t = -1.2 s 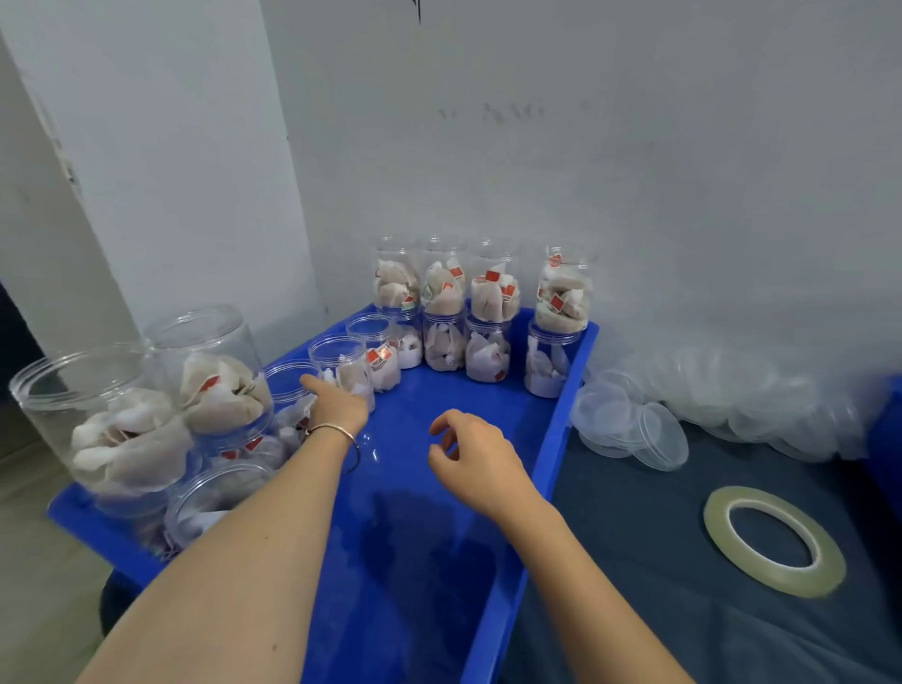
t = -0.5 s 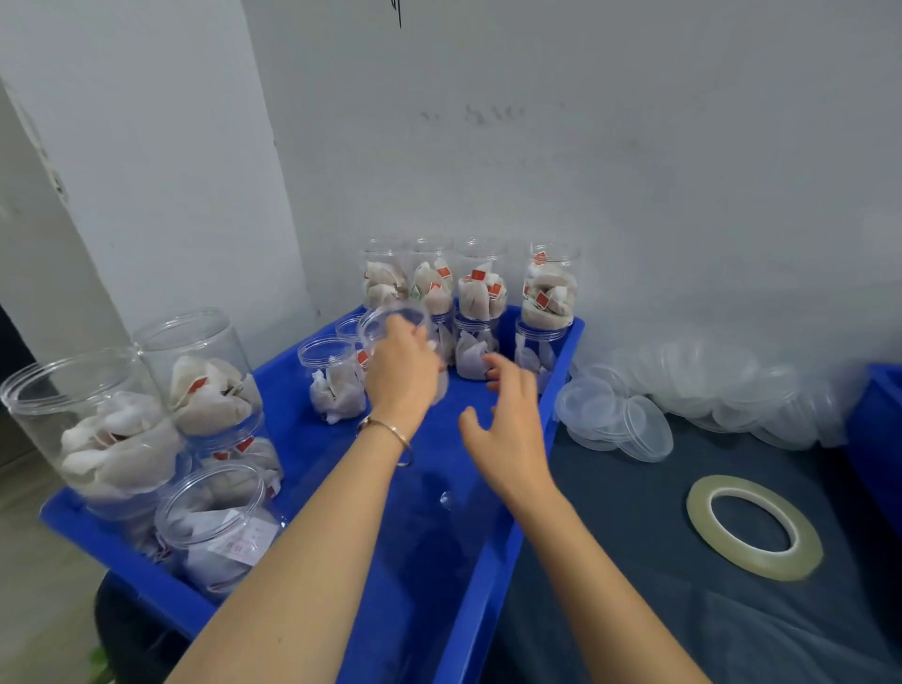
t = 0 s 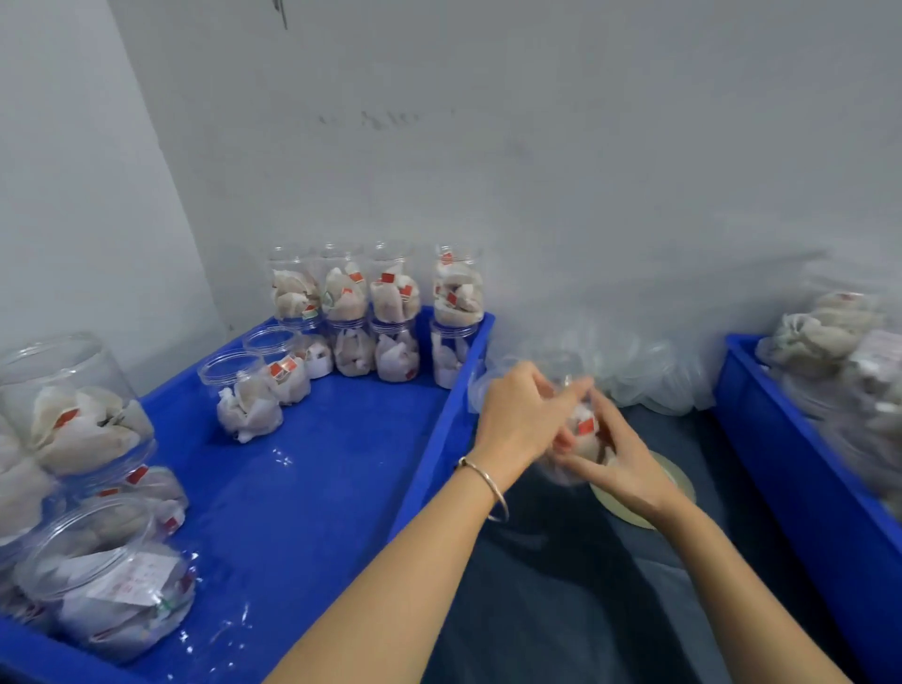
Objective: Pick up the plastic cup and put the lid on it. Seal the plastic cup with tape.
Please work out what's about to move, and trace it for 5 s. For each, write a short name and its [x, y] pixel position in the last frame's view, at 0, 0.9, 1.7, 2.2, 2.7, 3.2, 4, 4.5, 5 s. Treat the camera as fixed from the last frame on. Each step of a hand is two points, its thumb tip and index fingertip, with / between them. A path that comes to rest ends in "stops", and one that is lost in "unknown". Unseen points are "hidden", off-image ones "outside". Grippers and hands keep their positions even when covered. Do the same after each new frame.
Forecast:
clear plastic cup of tea bags: [568, 423] [562, 489] [602, 502] [629, 541] [632, 537] [627, 534] [640, 526] stops
roll of clear yellowish tape: [644, 489] [644, 489] [644, 489] [644, 489] [644, 489] [644, 489] [691, 443] [724, 431] [724, 446]
left hand: [592, 388]/[552, 404] [595, 518]/[537, 465] [627, 547]/[589, 465] [672, 557]/[636, 480] [642, 564]/[623, 477] [650, 555]/[643, 491] [575, 393]/[572, 377] [692, 375]/[679, 348] [679, 400]/[683, 396]
right hand: [563, 452]/[571, 397] [556, 459]/[554, 429] [587, 390]/[586, 352] [590, 512]/[581, 440] [622, 533]/[583, 451] [585, 513]/[563, 471] [701, 425]/[702, 455] [714, 443]/[722, 445] [711, 470]/[724, 468]

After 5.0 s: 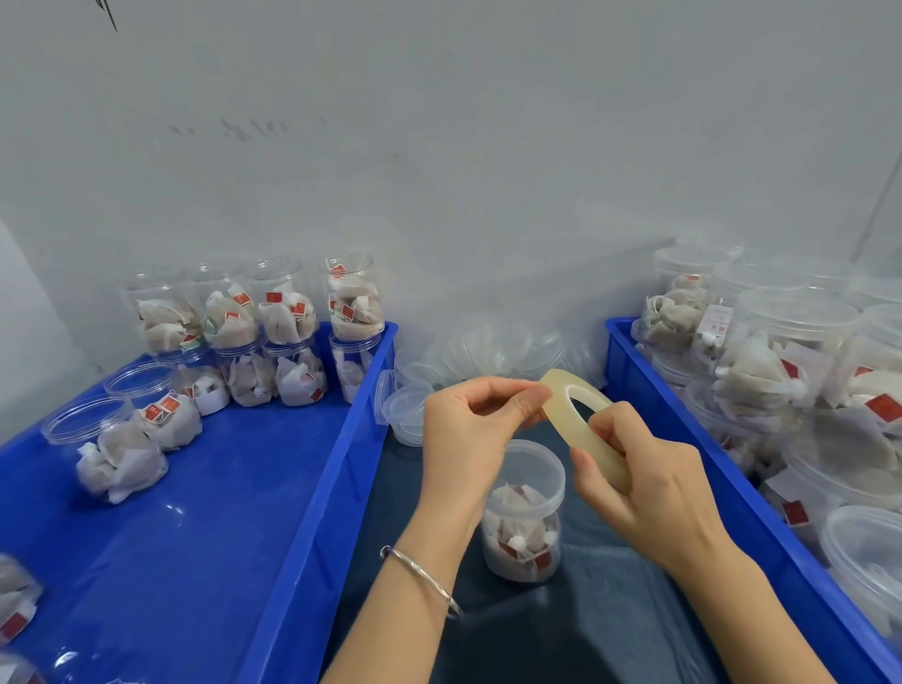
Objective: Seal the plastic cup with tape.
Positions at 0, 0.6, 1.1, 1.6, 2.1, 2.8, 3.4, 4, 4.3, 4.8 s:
clear plastic cup of tea bags: [521, 519] [521, 519] [521, 519] [518, 514] [513, 510] [487, 516] [495, 540] [497, 537] stops
translucent round plastic lid: [523, 474] [523, 474] [523, 474] [517, 472] [510, 469] [484, 474] [492, 500] [495, 485] stops
roll of clear yellowish tape: [588, 429] [648, 420] [640, 464] [606, 447] [603, 455] [610, 462] [534, 436] [569, 444] stops
left hand: [544, 392]/[546, 388] [490, 476]/[492, 510] [473, 522]/[478, 533] [476, 491]/[471, 500] [492, 502]/[487, 459] [518, 535]/[474, 465] [495, 573]/[481, 471] [545, 505]/[516, 451] [553, 487]/[520, 459] [546, 474]/[520, 462]
right hand: [573, 456]/[590, 449] [638, 471]/[676, 492] [615, 514]/[638, 523] [577, 485]/[585, 483] [562, 484]/[574, 485] [617, 506]/[634, 509] [526, 466]/[541, 467] [548, 481]/[570, 486] [554, 476]/[566, 480] [542, 471]/[552, 472]

